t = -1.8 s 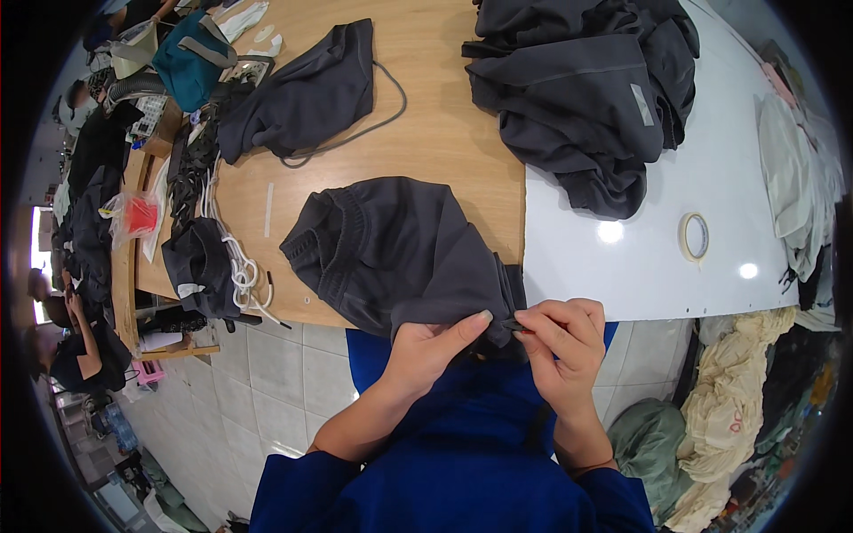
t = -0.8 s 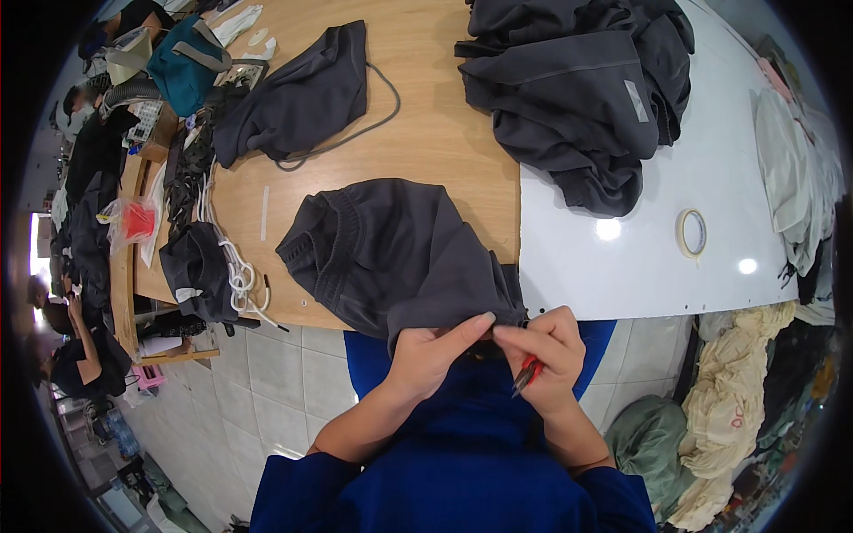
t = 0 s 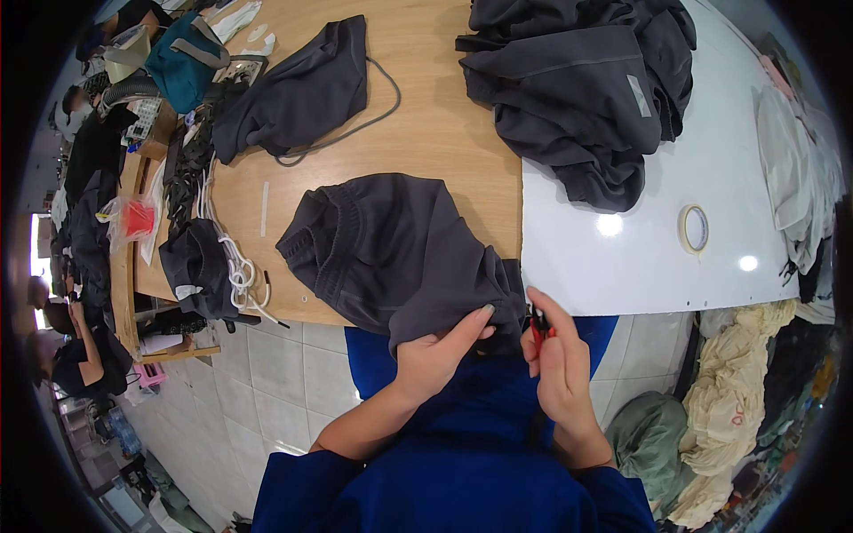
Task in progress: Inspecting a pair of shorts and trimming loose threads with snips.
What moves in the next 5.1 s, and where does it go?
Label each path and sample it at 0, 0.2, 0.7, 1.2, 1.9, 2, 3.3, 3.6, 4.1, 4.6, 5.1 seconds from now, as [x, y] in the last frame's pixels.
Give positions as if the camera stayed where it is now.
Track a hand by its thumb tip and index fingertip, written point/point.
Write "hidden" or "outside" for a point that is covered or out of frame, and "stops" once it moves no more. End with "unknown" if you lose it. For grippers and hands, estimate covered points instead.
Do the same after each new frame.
red thread snips: [538, 326] [526, 341] [533, 339] [533, 336] [535, 332] [535, 332] [534, 338] [550, 336] [519, 408] [543, 329] [555, 294]
right hand: [534, 339]/[532, 295] [509, 339]/[518, 295] [515, 330]/[526, 296] [512, 328]/[526, 292] [515, 325]/[531, 289] [518, 325]/[530, 292] [518, 329]/[525, 305] [520, 330]/[539, 298] [487, 374]/[496, 364] [508, 313]/[519, 293] [537, 299]/[528, 313]

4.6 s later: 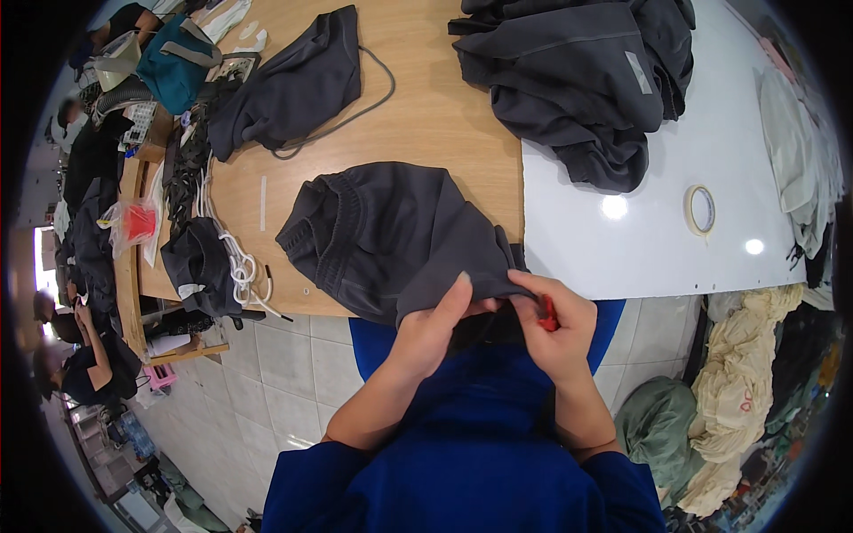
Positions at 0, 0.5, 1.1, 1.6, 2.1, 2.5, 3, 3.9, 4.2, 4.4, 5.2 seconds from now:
red thread snips: [548, 313] [559, 277] [555, 285] [557, 274] [526, 294] [535, 303] [540, 308] [547, 315] stops
left hand: [453, 276]/[485, 270] [510, 337]/[521, 279] [503, 316]/[505, 301] [489, 294]/[485, 287] [488, 289]/[483, 281] [489, 292]/[483, 283] [492, 293]/[484, 284] [494, 297]/[489, 290] [489, 297]/[489, 290] [489, 297]/[489, 290] [497, 301]/[493, 292]
right hand: [511, 298]/[521, 277] [541, 283]/[532, 298] [515, 286]/[516, 274] [556, 276]/[555, 252] [515, 302]/[515, 286] [512, 305]/[524, 286] [513, 305]/[534, 285] [523, 305]/[538, 291] stops

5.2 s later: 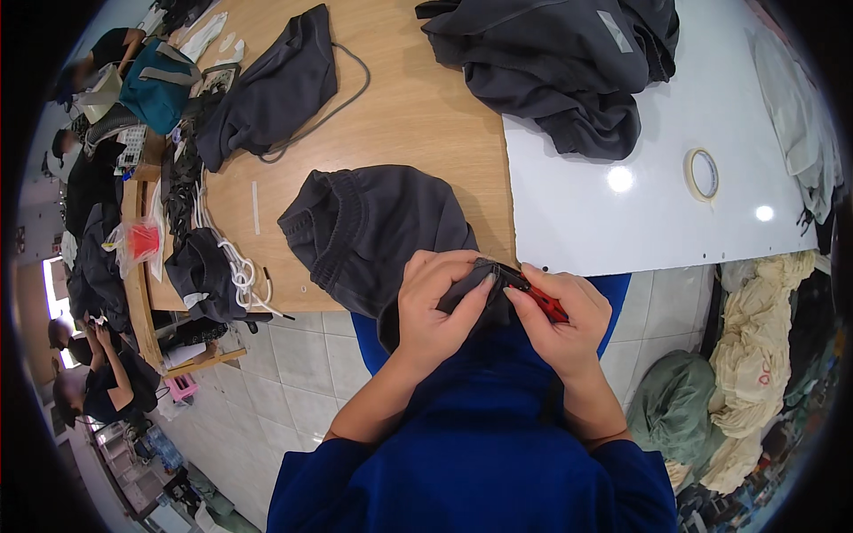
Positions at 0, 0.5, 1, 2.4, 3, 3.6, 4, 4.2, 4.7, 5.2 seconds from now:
red thread snips: [541, 297] [542, 296] [539, 296] [521, 272] [537, 297] [580, 260] [539, 299] [540, 300] stops
left hand: [486, 284]/[481, 276] [488, 286]/[481, 276] [486, 285]/[485, 275] [482, 284]/[484, 271] [485, 293]/[491, 257] [479, 285]/[477, 267] [482, 288]/[480, 275] [478, 288]/[479, 276] [483, 295]/[481, 279] [478, 291]/[487, 282]
right hand: [511, 289]/[528, 273] [511, 292]/[529, 270] [513, 291]/[527, 269] [519, 286]/[520, 269] [504, 302]/[519, 261] [570, 261]/[567, 250] [520, 308]/[525, 275] stops

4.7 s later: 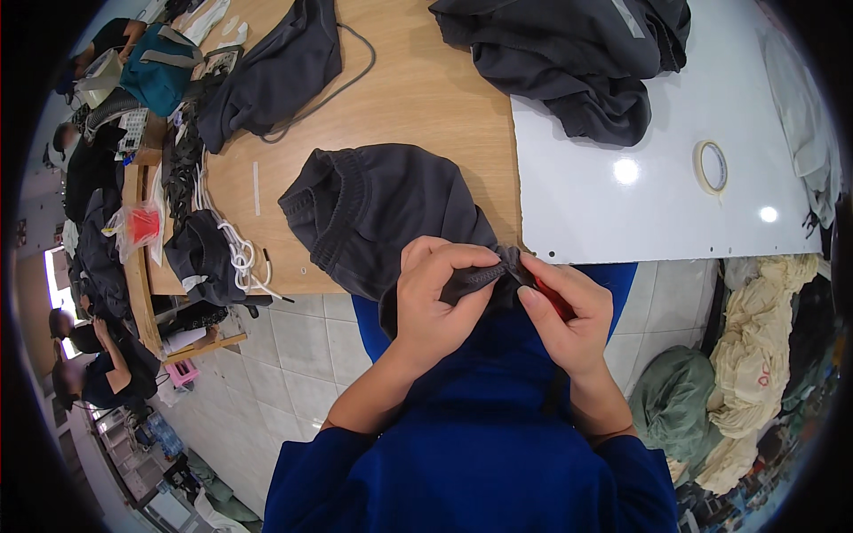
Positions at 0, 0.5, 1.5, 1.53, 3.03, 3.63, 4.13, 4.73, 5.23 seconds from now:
dark grey shorts: [389, 221] [388, 218] [389, 218] [389, 218] [389, 218] [402, 226] [374, 227] [265, 42] [278, 50]
red thread snips: [546, 290] [547, 290] [549, 276] [548, 274] [539, 278] [536, 323] [579, 242] [586, 211] [598, 87]
dark grey shorts with reflective strip: [556, 32] [556, 32] [556, 32] [556, 32] [556, 32] [556, 32] [556, 32] [556, 32] [527, 15]
left hand: [488, 277]/[487, 260] [484, 273]/[493, 262] [482, 277]/[493, 268] [485, 278]/[493, 268] [473, 277]/[466, 263] [386, 270]/[388, 283] [347, 233]/[302, 191] [184, 77]/[186, 81] [387, 162]/[365, 134]
right hand: [521, 293]/[526, 257] [524, 287]/[528, 253] [528, 286]/[532, 257] [530, 287]/[536, 254] [505, 286]/[512, 260] [518, 293]/[515, 294] [561, 231]/[550, 222] [575, 198]/[562, 198] [588, 80]/[591, 73]

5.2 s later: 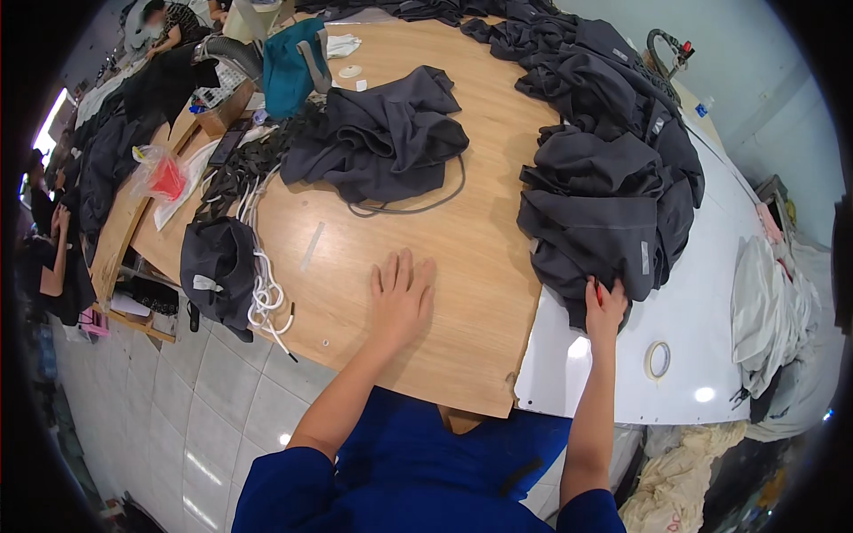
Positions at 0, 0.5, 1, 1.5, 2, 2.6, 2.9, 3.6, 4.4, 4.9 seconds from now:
red thread snips: [598, 293] [536, 383] [602, 368] [603, 410] [527, 385] [516, 389] [513, 389] [549, 383] [518, 401] [518, 398]
dark grey shorts with reflective strip: [590, 247] [517, 293] [535, 302] [482, 354] [450, 374] [474, 381] [476, 380] [475, 370] [468, 360] [466, 361]
dark grey shorts: hidden [538, 214] [552, 226] [541, 257] [531, 279] stops
left hand: [428, 291]/[423, 261] [426, 288]/[428, 274] [489, 346]/[460, 296] [404, 328]/[414, 264] [452, 321]/[445, 311] [480, 356]/[472, 355] [481, 356]/[473, 356] [465, 343]/[471, 323] [497, 384]/[495, 380] unknown
right hand: [595, 287]/[597, 280] [518, 378]/[507, 365] [600, 348]/[586, 337] [594, 403]/[575, 393] [528, 380]/[525, 350] [503, 389]/[513, 370] [502, 388]/[511, 371] [538, 384]/[546, 368] [516, 409]/[525, 393] [518, 408]/[522, 394]

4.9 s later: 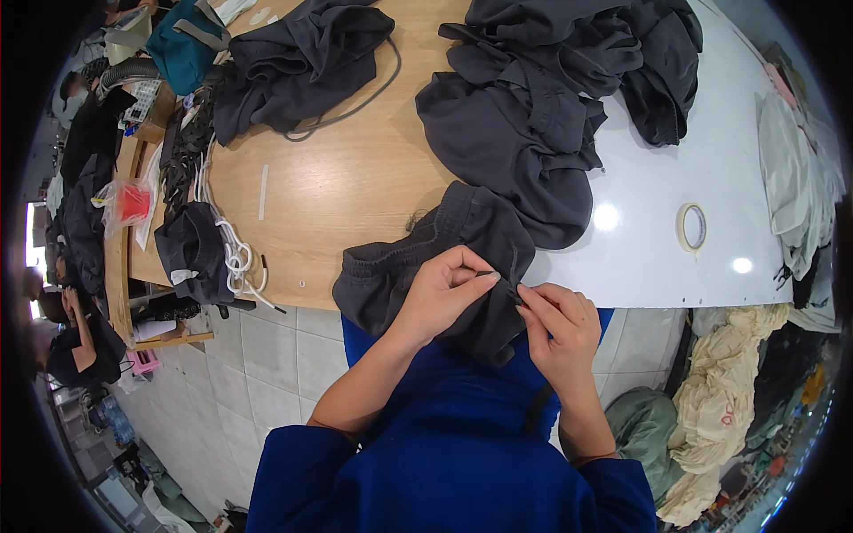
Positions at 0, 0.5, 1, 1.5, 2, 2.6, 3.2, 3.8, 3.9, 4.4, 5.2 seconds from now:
red thread snips: [522, 297] [522, 297] [525, 297] [534, 295] [529, 295] [591, 291] [561, 315] [541, 313] [538, 311] [542, 313] [565, 311]
right hand: [526, 308]/[526, 291] [526, 308]/[527, 290] [529, 307]/[525, 290] [529, 305]/[525, 289] [531, 305]/[526, 291] [568, 270]/[557, 273] [550, 314]/[559, 292] [543, 315]/[541, 293] [541, 313]/[540, 292] [540, 310]/[540, 292] [540, 305]/[553, 285]

